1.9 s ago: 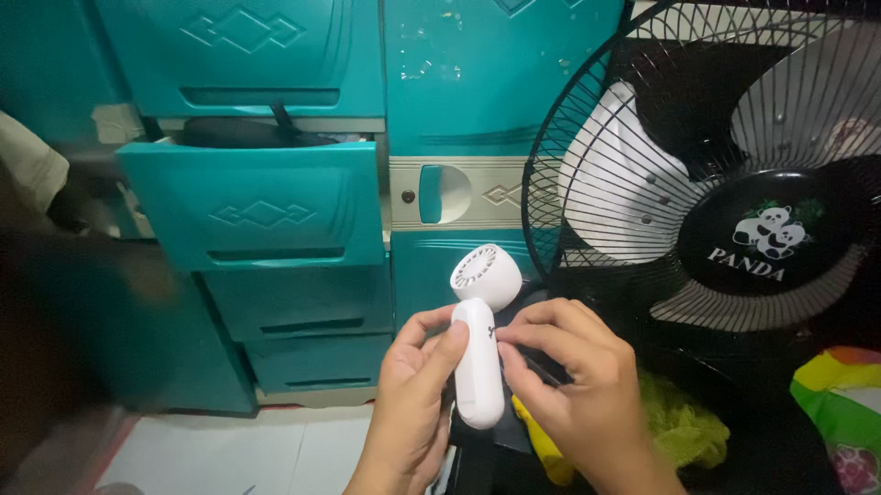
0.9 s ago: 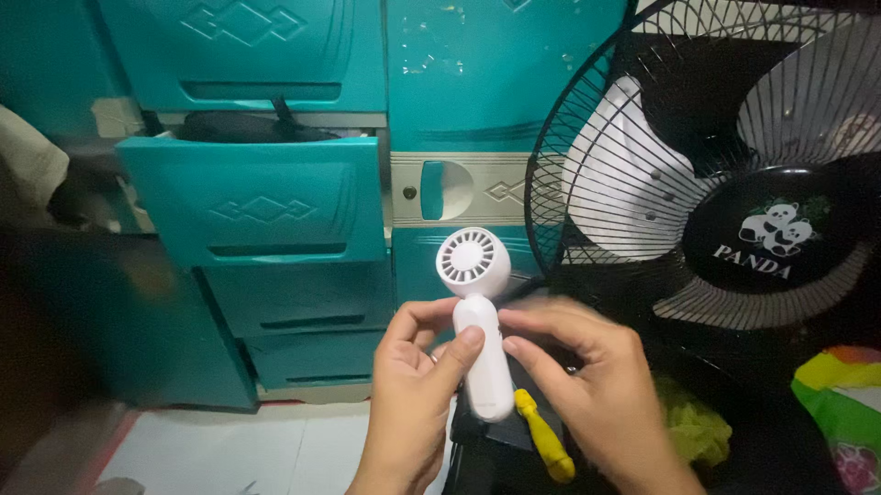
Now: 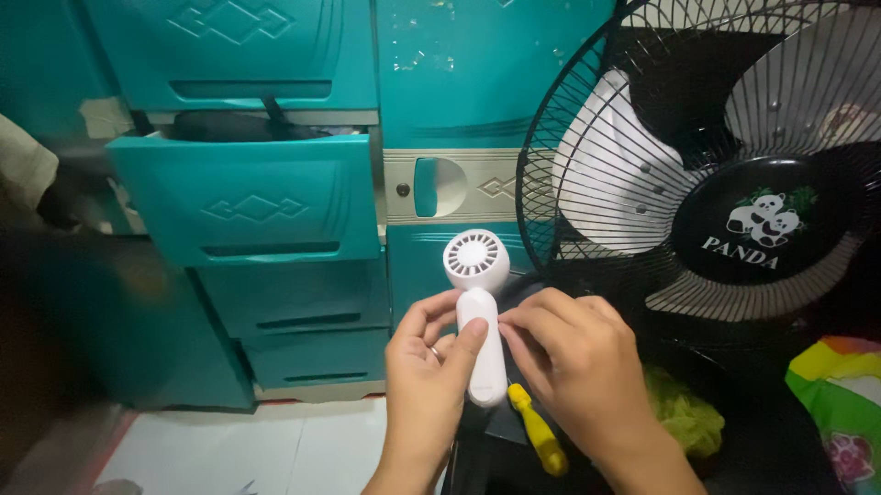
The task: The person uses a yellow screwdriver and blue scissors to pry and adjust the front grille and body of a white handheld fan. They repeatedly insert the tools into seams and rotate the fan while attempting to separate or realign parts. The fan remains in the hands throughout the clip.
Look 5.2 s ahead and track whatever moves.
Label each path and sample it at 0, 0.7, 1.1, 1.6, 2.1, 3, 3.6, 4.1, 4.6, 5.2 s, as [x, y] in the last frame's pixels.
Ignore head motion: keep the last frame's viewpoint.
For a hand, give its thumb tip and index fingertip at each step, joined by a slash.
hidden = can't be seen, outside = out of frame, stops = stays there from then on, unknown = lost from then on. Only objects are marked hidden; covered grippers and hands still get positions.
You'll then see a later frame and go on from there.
white handheld fan: [478, 316] [504, 311] [477, 309] [486, 311] [493, 316] [478, 315] [495, 321] [489, 310] [492, 314] [502, 321]
left hand: [480, 320]/[466, 292] [514, 336]/[496, 292] [476, 323]/[466, 293] [486, 330]/[474, 291] [501, 344]/[484, 297] [479, 331]/[453, 289] [500, 344]/[482, 304] [499, 336]/[473, 299] [503, 333]/[477, 302] [518, 341]/[490, 306]
right hand: [505, 335]/[510, 323] [521, 327]/[541, 321] [526, 340]/[524, 330] [517, 328]/[514, 311] [515, 339]/[527, 330] [519, 335]/[517, 315] [525, 337]/[536, 331] [517, 329]/[520, 322] [521, 327]/[519, 316] [524, 340]/[534, 337]

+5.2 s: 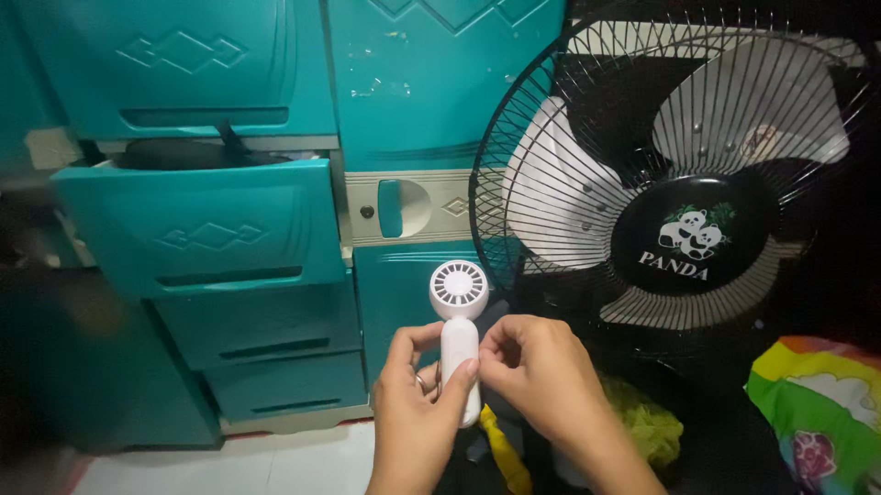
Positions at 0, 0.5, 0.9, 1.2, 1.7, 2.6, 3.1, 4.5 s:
white handheld fan: [458, 341] [461, 348] [466, 356] [468, 357] [445, 348] [398, 338] [403, 336] [387, 336]
yellow screwdriver: [490, 421] [490, 421] [490, 421] [490, 421] [490, 421] [490, 421] [404, 435] [372, 391]
left hand: [474, 361]/[447, 327] [466, 360]/[449, 328] [464, 361]/[454, 332] [468, 364]/[456, 330] [439, 352]/[437, 325] [382, 340]/[377, 301] [393, 338]/[377, 305] [377, 346]/[397, 312]
right hand: [481, 359]/[491, 356] [480, 375]/[500, 356] [484, 369]/[505, 349] [524, 333]/[536, 324] [504, 362]/[500, 339] [507, 403]/[508, 356] [448, 438]/[463, 430] [514, 448]/[492, 394]

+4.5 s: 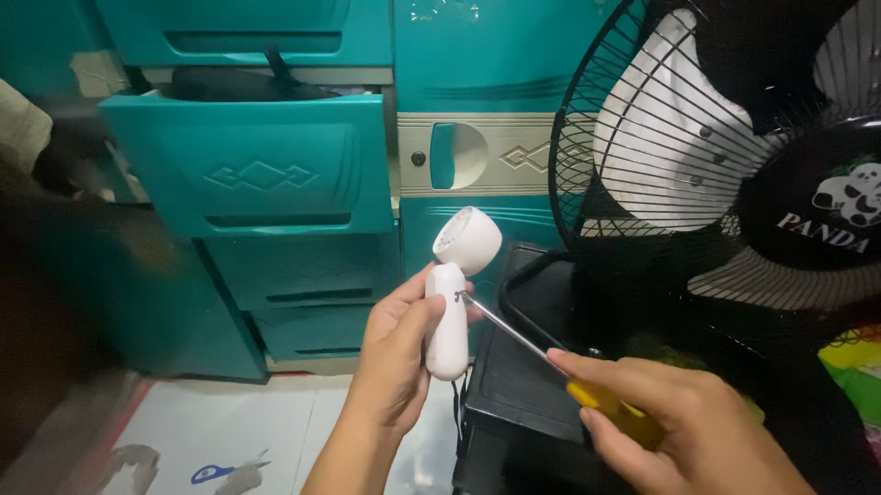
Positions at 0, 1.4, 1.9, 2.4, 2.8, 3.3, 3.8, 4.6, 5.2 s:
white handheld fan: [449, 292] [507, 326] [501, 324] [507, 320] [512, 322] [490, 301] [498, 303] [476, 299] [462, 309]
yellow screwdriver: [575, 385] [617, 357] [579, 336] [587, 349] [575, 335] [643, 302] [583, 339] [583, 313] [548, 382]
left hand: [440, 302]/[460, 266] [515, 336]/[497, 298] [512, 336]/[497, 296] [515, 342]/[495, 299] [519, 341]/[504, 294] [499, 321]/[479, 276] [509, 327]/[485, 282] [478, 321]/[461, 274] [452, 322]/[441, 284]
right hand: [587, 423]/[560, 363] [534, 341]/[538, 313] [525, 339]/[526, 337] [532, 340]/[542, 329] [533, 336]/[548, 323] [590, 303]/[598, 294] [532, 330]/[536, 320] [547, 331]/[557, 313] [525, 337]/[522, 317]

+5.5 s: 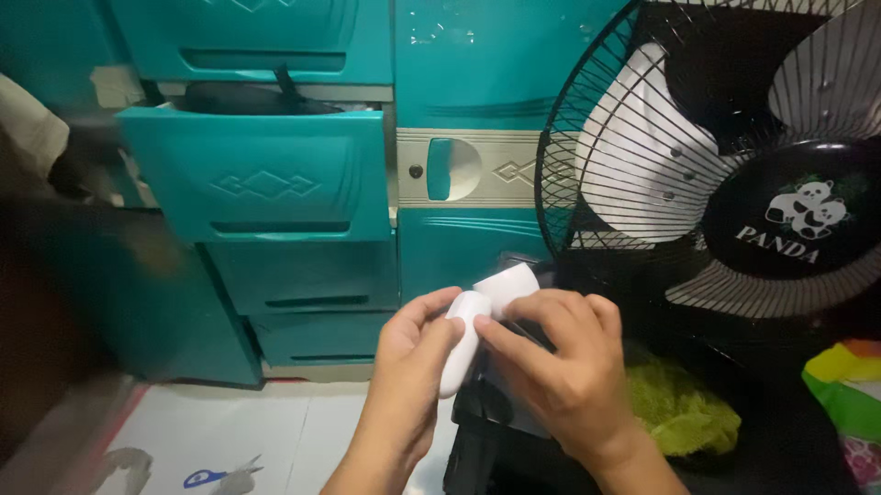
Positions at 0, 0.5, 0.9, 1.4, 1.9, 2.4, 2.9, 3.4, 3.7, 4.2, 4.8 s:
white handheld fan: [472, 322] [477, 322] [474, 305] [477, 326] [432, 325] [430, 314] [446, 322] [417, 315] [400, 306] [416, 325] [434, 309]
yellow screwdriver: [531, 382] [531, 382] [531, 382] [531, 382] [540, 369] [540, 383] [548, 392] [508, 399] [517, 377] [528, 399] [531, 383]
left hand: [454, 323]/[461, 299] [468, 325]/[471, 297] [450, 300]/[463, 286] [493, 331]/[487, 329] [427, 314]/[435, 317] [426, 307]/[436, 302] [456, 324]/[453, 308] [430, 316]/[422, 309] [389, 299]/[400, 298] [403, 308]/[420, 306] [425, 300]/[437, 297]
right hand: [496, 355]/[478, 323] [496, 339]/[498, 317] [468, 373]/[466, 338] [493, 370]/[493, 320] [552, 405]/[558, 372] [566, 426]/[558, 375] [575, 433]/[558, 381] [515, 426]/[509, 380] [534, 401]/[530, 369] [544, 426]/[525, 376] [545, 413]/[528, 363]

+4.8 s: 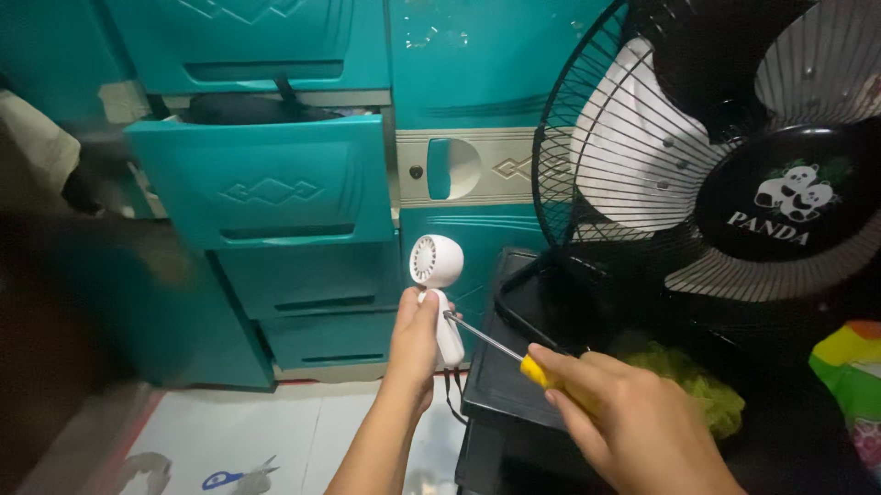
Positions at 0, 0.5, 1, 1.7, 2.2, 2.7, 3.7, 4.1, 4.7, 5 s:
white handheld fan: [439, 304] [363, 300] [462, 249] [439, 220] [442, 223] [468, 245] [446, 323] [377, 307] [359, 310] [360, 313]
yellow screwdriver: [535, 368] [561, 364] [548, 376] stops
blue scissors: [240, 477] [240, 477] [240, 477] [288, 393] [254, 376] [389, 240] [449, 300] [503, 289] [479, 338] [428, 395]
left hand: [430, 296]/[442, 292] [370, 294]/[371, 291] [469, 255]/[469, 252] [268, 386]/[271, 368] [240, 386]/[229, 384] [424, 258]/[433, 243] [437, 302]/[462, 297] [378, 298]/[397, 304] [348, 298]/[368, 295] [351, 299]/[367, 298]
right hand: [551, 399]/[532, 351] [571, 397]/[561, 350] [460, 299]/[472, 249] [416, 284]/[423, 250] [421, 284]/[424, 258] [462, 278]/[478, 240] [511, 306]/[473, 302] [533, 314]/[520, 299] [524, 356]/[475, 350] [497, 389]/[459, 392]

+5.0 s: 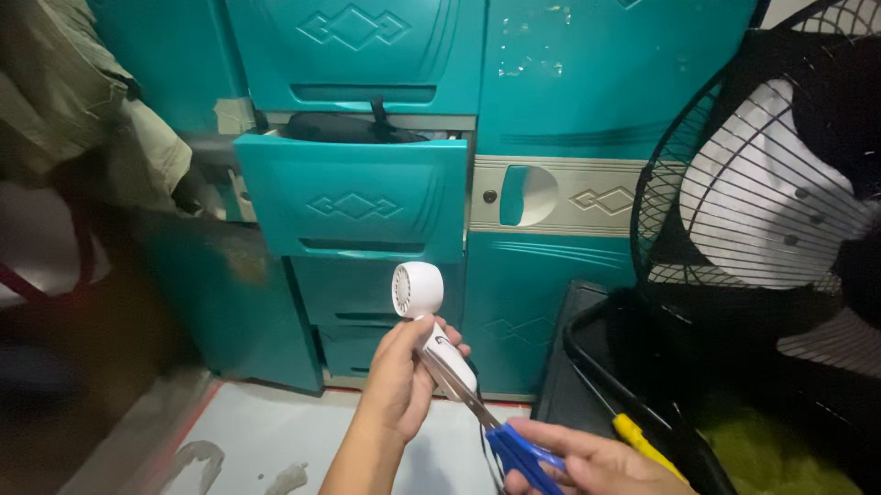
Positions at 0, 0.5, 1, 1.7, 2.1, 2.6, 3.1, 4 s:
white handheld fan: [431, 333] [438, 334] [439, 342] [454, 346] [457, 335] [440, 324] [445, 325] [456, 341]
blue scissors: [496, 429] [516, 443] [527, 433] [532, 430] [528, 431] [515, 421] [526, 424] [536, 433]
left hand: [424, 318]/[438, 318] [432, 327]/[448, 317] [419, 319]/[453, 334] [449, 342]/[470, 337] [468, 327]/[476, 324] [423, 297]/[451, 312] [422, 300]/[458, 315] [418, 305]/[474, 332]
right hand: [572, 435]/[523, 429] [540, 473]/[526, 448] [552, 447]/[530, 440] [552, 430]/[547, 460] [529, 458]/[529, 441] [521, 438]/[512, 439] [533, 460]/[522, 445] [541, 445]/[532, 464]

